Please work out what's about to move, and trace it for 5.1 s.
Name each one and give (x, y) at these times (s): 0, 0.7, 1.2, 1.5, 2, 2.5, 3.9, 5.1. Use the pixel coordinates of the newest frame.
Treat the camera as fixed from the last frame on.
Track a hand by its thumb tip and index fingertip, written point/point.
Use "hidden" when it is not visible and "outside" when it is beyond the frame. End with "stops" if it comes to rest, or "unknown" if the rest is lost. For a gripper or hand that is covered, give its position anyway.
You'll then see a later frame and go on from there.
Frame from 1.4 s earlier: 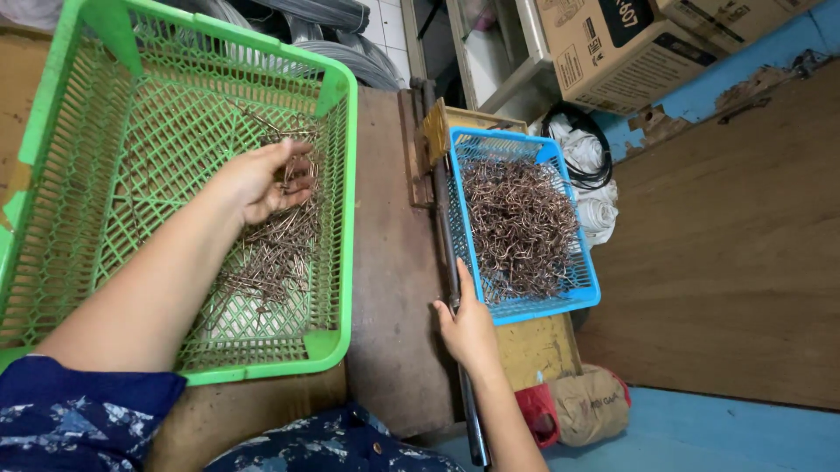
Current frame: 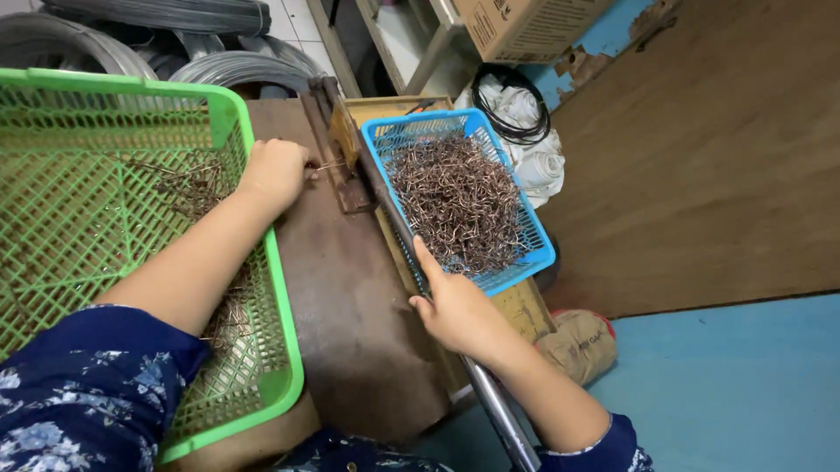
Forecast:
long metal bender lever: (421, 275) (419, 270) (407, 277) (402, 278) (404, 279) (404, 276) (400, 275) (432, 245)
small bunch of copper wire pieces: (327, 165) (335, 168) (339, 172) (339, 172) (339, 172) (339, 172) (339, 172) (349, 206)
left hand: (310, 173)/(307, 174) (331, 173)/(332, 167) (334, 175)/(337, 171) (335, 174)/(335, 130) (455, 248)/(442, 208) (450, 252)/(443, 211) (447, 253)/(446, 218) (331, 204)/(331, 201)
right hand: (418, 306)/(419, 241) (414, 306)/(416, 244) (405, 313)/(410, 255) (405, 309)/(410, 254) (391, 316)/(408, 272) (390, 312)/(409, 273) (396, 306)/(414, 282) (421, 267)/(431, 221)

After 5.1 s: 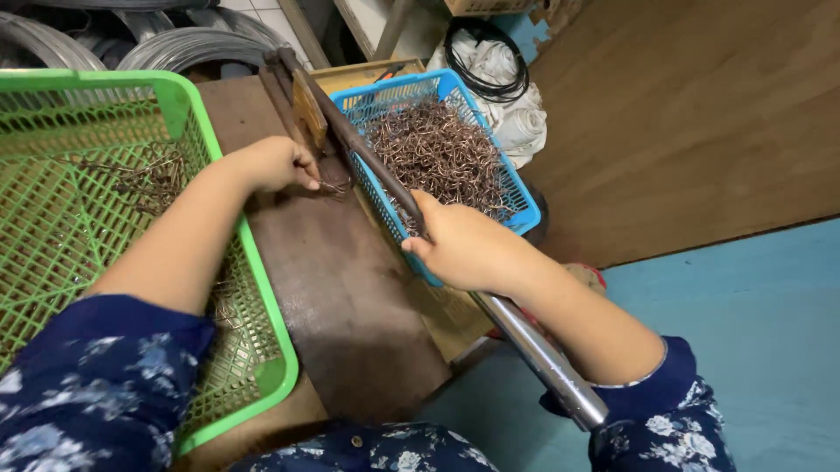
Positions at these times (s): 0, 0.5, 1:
long metal bender lever: (419, 223) (392, 251) (387, 254)
left hand: (314, 188)/(315, 184) (329, 200)/(319, 195) (278, 142)/(189, 91)
right hand: (409, 247)/(416, 198) (390, 290)/(401, 243) (385, 290)/(396, 246)

